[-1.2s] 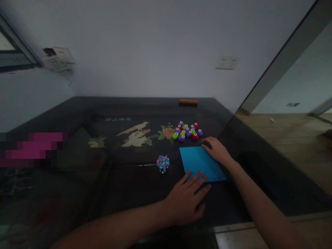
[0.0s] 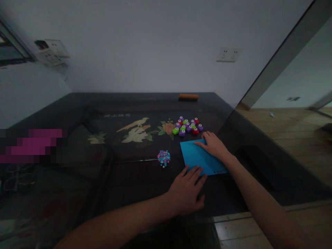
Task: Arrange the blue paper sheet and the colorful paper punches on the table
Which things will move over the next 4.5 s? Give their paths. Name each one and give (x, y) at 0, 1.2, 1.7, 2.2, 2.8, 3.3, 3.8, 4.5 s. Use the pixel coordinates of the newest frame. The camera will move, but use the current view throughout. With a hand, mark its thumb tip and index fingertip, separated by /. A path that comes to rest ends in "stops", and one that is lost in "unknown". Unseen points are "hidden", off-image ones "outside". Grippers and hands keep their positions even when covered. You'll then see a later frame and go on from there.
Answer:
stack of punched paper with blue top sheet: (202, 157) (203, 155) (180, 131) (165, 130) (165, 135) stops
left hand: (207, 198)/(208, 177) (206, 197)/(208, 176) (165, 124)/(161, 115) (155, 126)/(152, 123) (152, 121)/(154, 121) (151, 119)/(156, 123) unknown
right hand: (195, 142)/(201, 141) (206, 152)/(206, 149) (192, 133)/(193, 131) (172, 131)/(173, 130) (175, 127)/(177, 121) (181, 119)/(174, 124) (181, 118)/(175, 124) (171, 132)/(174, 126)

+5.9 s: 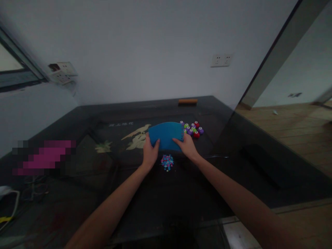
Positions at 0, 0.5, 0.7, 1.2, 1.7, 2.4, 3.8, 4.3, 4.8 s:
stack of punched paper with blue top sheet: (167, 136) (161, 147) (161, 149) (162, 150) (162, 136) (161, 140) (160, 139) (146, 164) (142, 167)
left hand: (159, 139)/(154, 132) (153, 147)/(148, 137) (152, 149)/(147, 138) (154, 150)/(148, 139) (155, 141)/(149, 133) (154, 143)/(150, 135) (152, 142)/(148, 133) (136, 141)/(139, 135) (145, 148)/(148, 145)
right hand: (173, 138)/(173, 135) (170, 151)/(169, 146) (169, 153)/(169, 153) (172, 154)/(170, 153) (172, 136)/(172, 126) (169, 140)/(174, 127) (175, 133)/(179, 139) (160, 152)/(165, 156) (157, 156)/(160, 160)

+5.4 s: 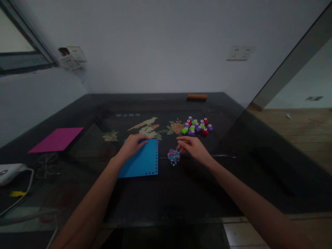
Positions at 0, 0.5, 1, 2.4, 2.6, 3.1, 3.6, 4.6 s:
right hand: (178, 143)/(175, 140) (194, 146)/(191, 144) (194, 147)/(191, 145) (155, 178)/(155, 172) stops

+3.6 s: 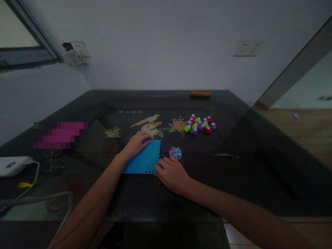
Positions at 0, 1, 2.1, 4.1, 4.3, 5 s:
bunch of colorful paper punches: (200, 125) (200, 125) (200, 125) (194, 127) stops
left hand: (150, 141)/(153, 140) (150, 142)/(152, 141) (157, 136)/(158, 136) unknown
right hand: (156, 174)/(157, 170) (156, 174)/(156, 170) (170, 168)/(169, 165) (195, 125)/(193, 122) (195, 128)/(196, 120) (188, 133)/(192, 122)

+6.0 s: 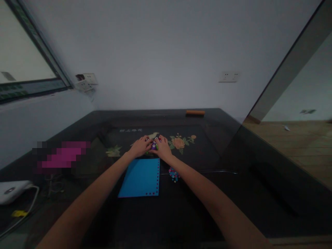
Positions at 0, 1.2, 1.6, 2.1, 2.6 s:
bunch of colorful paper punches: (154, 144) (144, 148) stops
left hand: (151, 145)/(153, 142) (128, 201)/(126, 179) (129, 195)/(128, 177) stops
right hand: (149, 151)/(154, 141) (157, 161)/(155, 156) (158, 160)/(154, 158) stops

